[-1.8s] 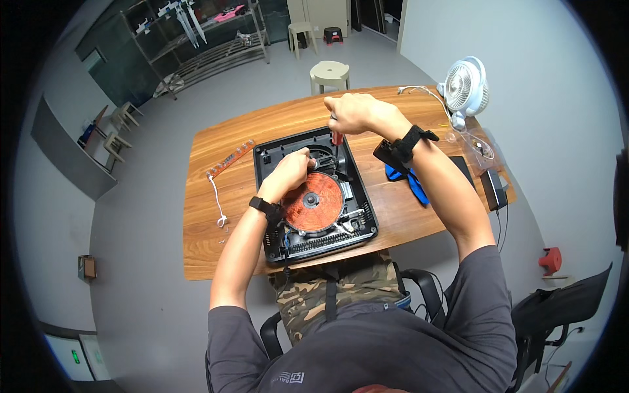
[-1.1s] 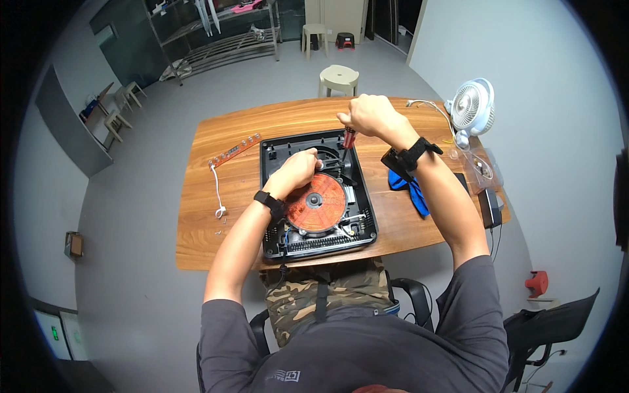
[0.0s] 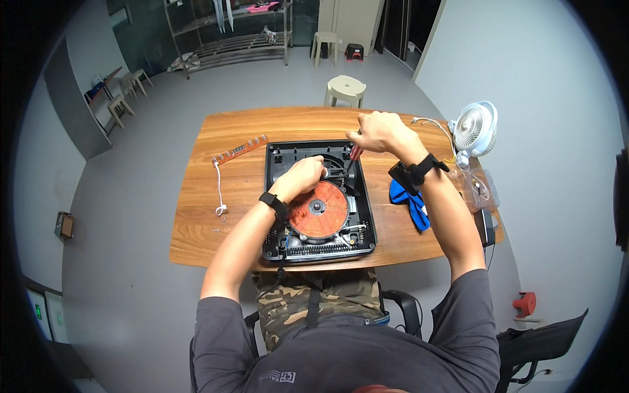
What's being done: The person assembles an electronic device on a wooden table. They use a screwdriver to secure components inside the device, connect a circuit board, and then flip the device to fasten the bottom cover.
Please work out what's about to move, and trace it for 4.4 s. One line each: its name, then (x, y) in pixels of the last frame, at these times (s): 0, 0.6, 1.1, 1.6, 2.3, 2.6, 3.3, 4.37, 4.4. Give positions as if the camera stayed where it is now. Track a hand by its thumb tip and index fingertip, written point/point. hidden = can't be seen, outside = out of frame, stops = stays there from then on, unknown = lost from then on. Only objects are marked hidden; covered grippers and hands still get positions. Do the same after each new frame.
red-handled screwdriver: (356, 152) (355, 151) (358, 152) (355, 152) (358, 153) (356, 153) (354, 155) (310, 158) (310, 158)
left hand: (320, 172)/(321, 174) (324, 173)/(318, 174) (320, 171)/(319, 175) (315, 173)/(320, 173) (229, 189)/(232, 183) (243, 183)/(244, 178) (252, 177)/(252, 173) (289, 182)/(288, 174) (289, 182)/(289, 175)
right hand: (356, 134)/(369, 133) (354, 132)/(369, 135) (358, 135)/(371, 131) (355, 140)/(363, 135) (357, 139)/(367, 138) (354, 142)/(366, 139) (352, 143)/(363, 140) (313, 147)/(323, 139) (313, 147)/(324, 140)

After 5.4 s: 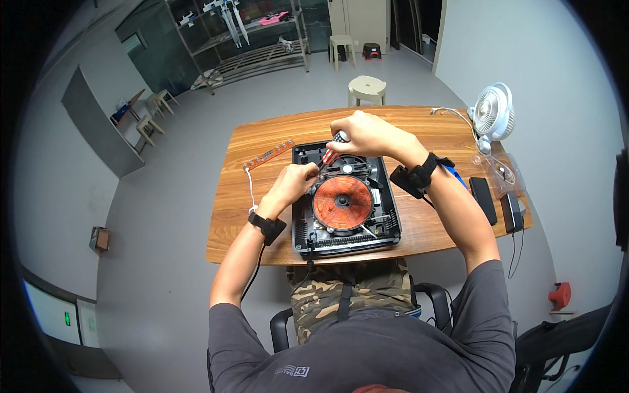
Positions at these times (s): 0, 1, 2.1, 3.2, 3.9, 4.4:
red-handled screwdriver: (329, 156) (331, 153) (327, 149) (318, 149) stops
left hand: (317, 179)/(316, 173) (314, 179)/(323, 172) (334, 157)/(329, 144) (325, 157)/(318, 149) stops
right hand: (330, 147)/(342, 139) (328, 147)/(340, 137) (320, 141)/(338, 135) (313, 144)/(320, 134) (308, 136)/(322, 133) (303, 139)/(317, 134)

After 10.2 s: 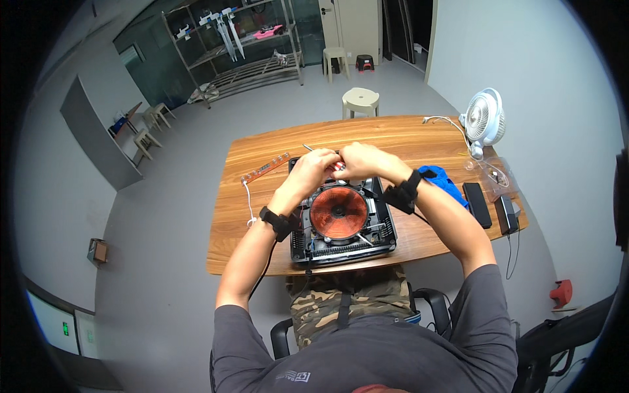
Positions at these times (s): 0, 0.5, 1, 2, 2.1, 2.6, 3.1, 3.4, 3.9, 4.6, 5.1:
red-handled screwdriver: (334, 165) (392, 174) (394, 199) stops
orange circuit board with white cable: (265, 168) (265, 168) (265, 168) (265, 168) (265, 168) (268, 166) (269, 167) (267, 164) (295, 154) (338, 161) (336, 164)
left hand: (333, 170)/(339, 159) (296, 197)/(289, 188) (302, 219)/(295, 203) (302, 219)/(301, 210) (302, 220)/(301, 210) (255, 179)/(252, 170) (254, 181)/(250, 174) (253, 175)/(249, 171) (275, 170)/(273, 162) (314, 170)/(313, 163) (314, 170)/(314, 162)
right hand: (337, 176)/(347, 168) (390, 186)/(397, 184) (395, 207)/(402, 203) (383, 189)/(394, 196) (383, 191)/(393, 198) (382, 191)/(391, 201) (380, 193)/(390, 203) (380, 192)/(390, 203) (376, 192)/(385, 203) (375, 174)/(381, 170) (363, 168)/(359, 155)

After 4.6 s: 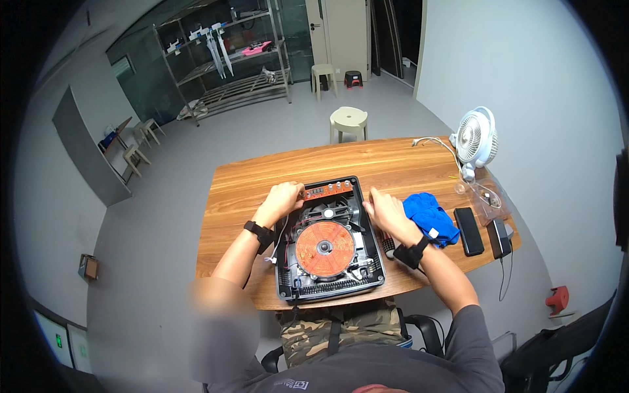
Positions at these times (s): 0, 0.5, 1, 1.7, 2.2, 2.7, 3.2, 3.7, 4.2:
left hand: (301, 201)/(300, 193) (300, 200)/(301, 192) (293, 201)/(295, 187) (284, 205)/(284, 192) (283, 206)/(283, 193) (285, 207)/(285, 194) (283, 219)/(279, 219) (285, 234)/(278, 232) (287, 234)/(281, 232)
right hand: (363, 204)/(369, 200) (350, 196)/(347, 183) stops

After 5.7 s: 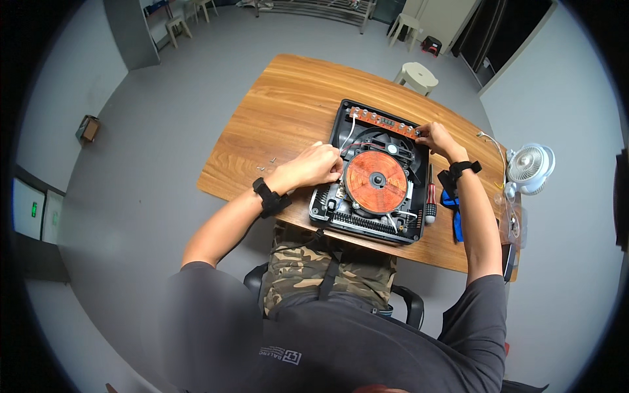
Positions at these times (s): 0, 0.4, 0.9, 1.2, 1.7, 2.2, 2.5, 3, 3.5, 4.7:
left hand: (337, 175)/(334, 172) (338, 176)/(335, 171) (339, 175)/(336, 171) (340, 175)/(335, 171) (339, 176)/(333, 173) (335, 177)/(334, 171) (334, 178)/(336, 171) (331, 179)/(335, 172) (333, 179)/(335, 172) (323, 157)/(324, 152)
right hand: (419, 141)/(418, 131) (418, 141)/(418, 132) (419, 141)/(417, 130) (419, 141)/(418, 131) (417, 140)/(416, 129) (413, 141)/(414, 130) (413, 141)/(415, 130) (413, 142)/(414, 128) (412, 141)/(414, 128) (430, 144)/(437, 132)

